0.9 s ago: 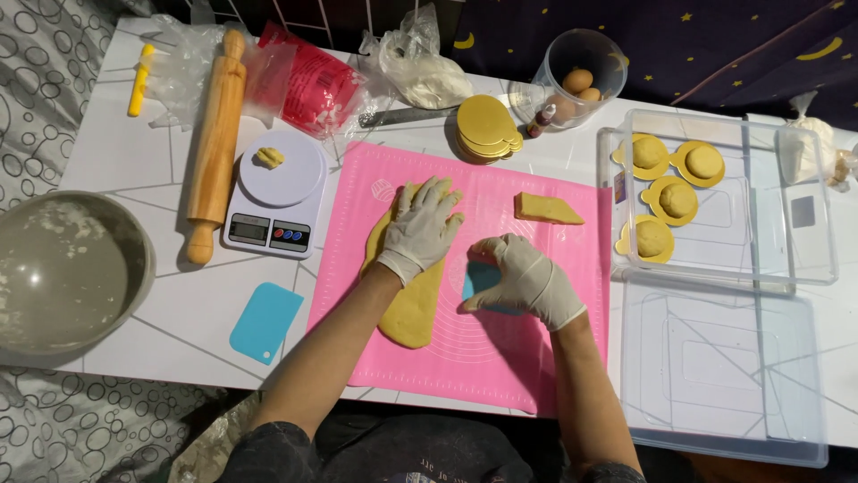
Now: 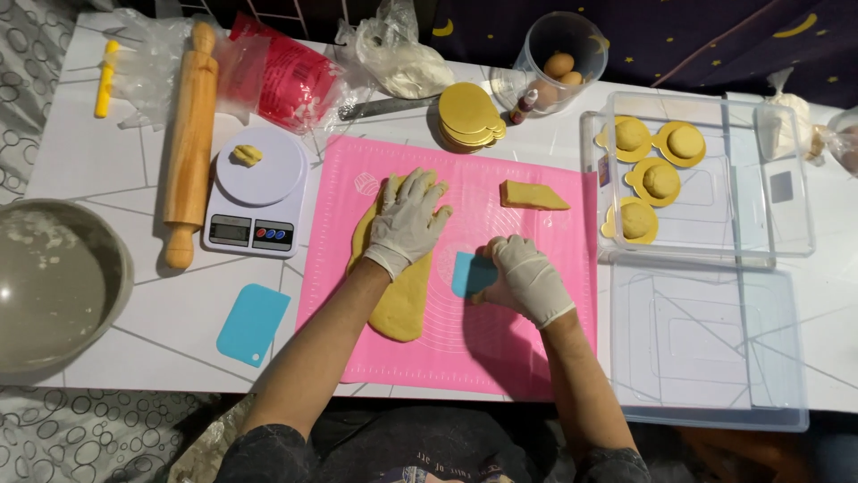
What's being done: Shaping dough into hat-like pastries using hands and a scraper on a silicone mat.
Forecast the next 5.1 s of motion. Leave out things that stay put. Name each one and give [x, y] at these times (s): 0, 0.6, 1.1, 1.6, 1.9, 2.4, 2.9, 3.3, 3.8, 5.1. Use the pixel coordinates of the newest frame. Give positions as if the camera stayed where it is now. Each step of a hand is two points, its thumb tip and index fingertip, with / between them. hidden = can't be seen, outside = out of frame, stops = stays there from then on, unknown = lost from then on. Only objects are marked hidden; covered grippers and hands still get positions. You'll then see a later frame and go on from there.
blue plastic dough scraper: [479, 275] [486, 282] [494, 282] [494, 282] [505, 290] [503, 290] [532, 258] [559, 238] [584, 232] [576, 226]
short strip of yellow dough: [534, 196] [534, 196] [534, 196] [534, 196] [534, 196] [534, 196] [534, 196] [535, 194] [540, 201] [502, 226]
left hand: [452, 208]/[446, 185] [472, 316]/[475, 251] [486, 310]/[479, 257] [475, 277]/[481, 256] [499, 315]/[508, 277] [487, 313]/[487, 261] [509, 270]/[505, 230] [526, 209]/[519, 172] [540, 202]/[529, 181] [489, 231]/[487, 206]
right hand: [474, 304]/[488, 256] [493, 319]/[512, 272] [527, 286]/[548, 259] [561, 291]/[555, 280] [526, 305]/[547, 274] [508, 325]/[532, 279] [525, 261]/[535, 256] [564, 233]/[566, 239] [593, 226]/[599, 228] [582, 221]/[592, 216]

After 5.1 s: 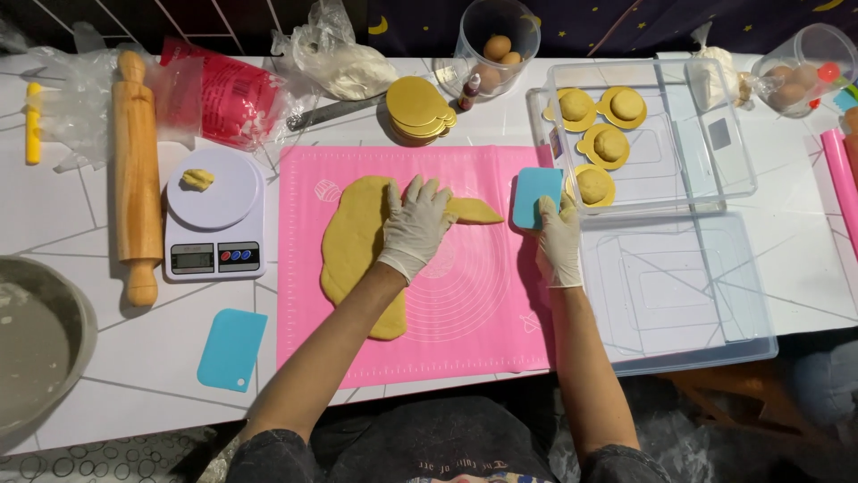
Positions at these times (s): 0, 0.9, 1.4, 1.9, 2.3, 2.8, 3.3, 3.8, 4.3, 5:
blue plastic dough scraper: [538, 199] [536, 197] [536, 196] [529, 198] [459, 200] [464, 202] [455, 207] [441, 180] [510, 169] [509, 167]
short strip of yellow dough: [466, 211] [463, 210] [463, 212] [463, 212] [441, 213] [443, 214] [431, 208] [458, 196] stops
small piece of yellow dough: hidden hidden hidden hidden hidden hidden hidden hidden [437, 215] [236, 173]
left hand: [455, 217]/[448, 193] [489, 250]/[485, 203] [469, 235]/[452, 185] [441, 219]/[437, 199] [440, 220]/[436, 193] [443, 222]/[442, 207] [443, 219]/[436, 200] [430, 223]/[430, 213] [444, 229]/[437, 209] [243, 181]/[242, 176]
right hand: [542, 193]/[551, 187] [542, 192]/[549, 184] [541, 193]/[550, 183] [523, 195]/[543, 181] [451, 210]/[477, 166] [457, 213]/[482, 168] [453, 221]/[472, 172] [443, 197]/[451, 154] [510, 169]/[534, 147] [509, 167]/[531, 146]

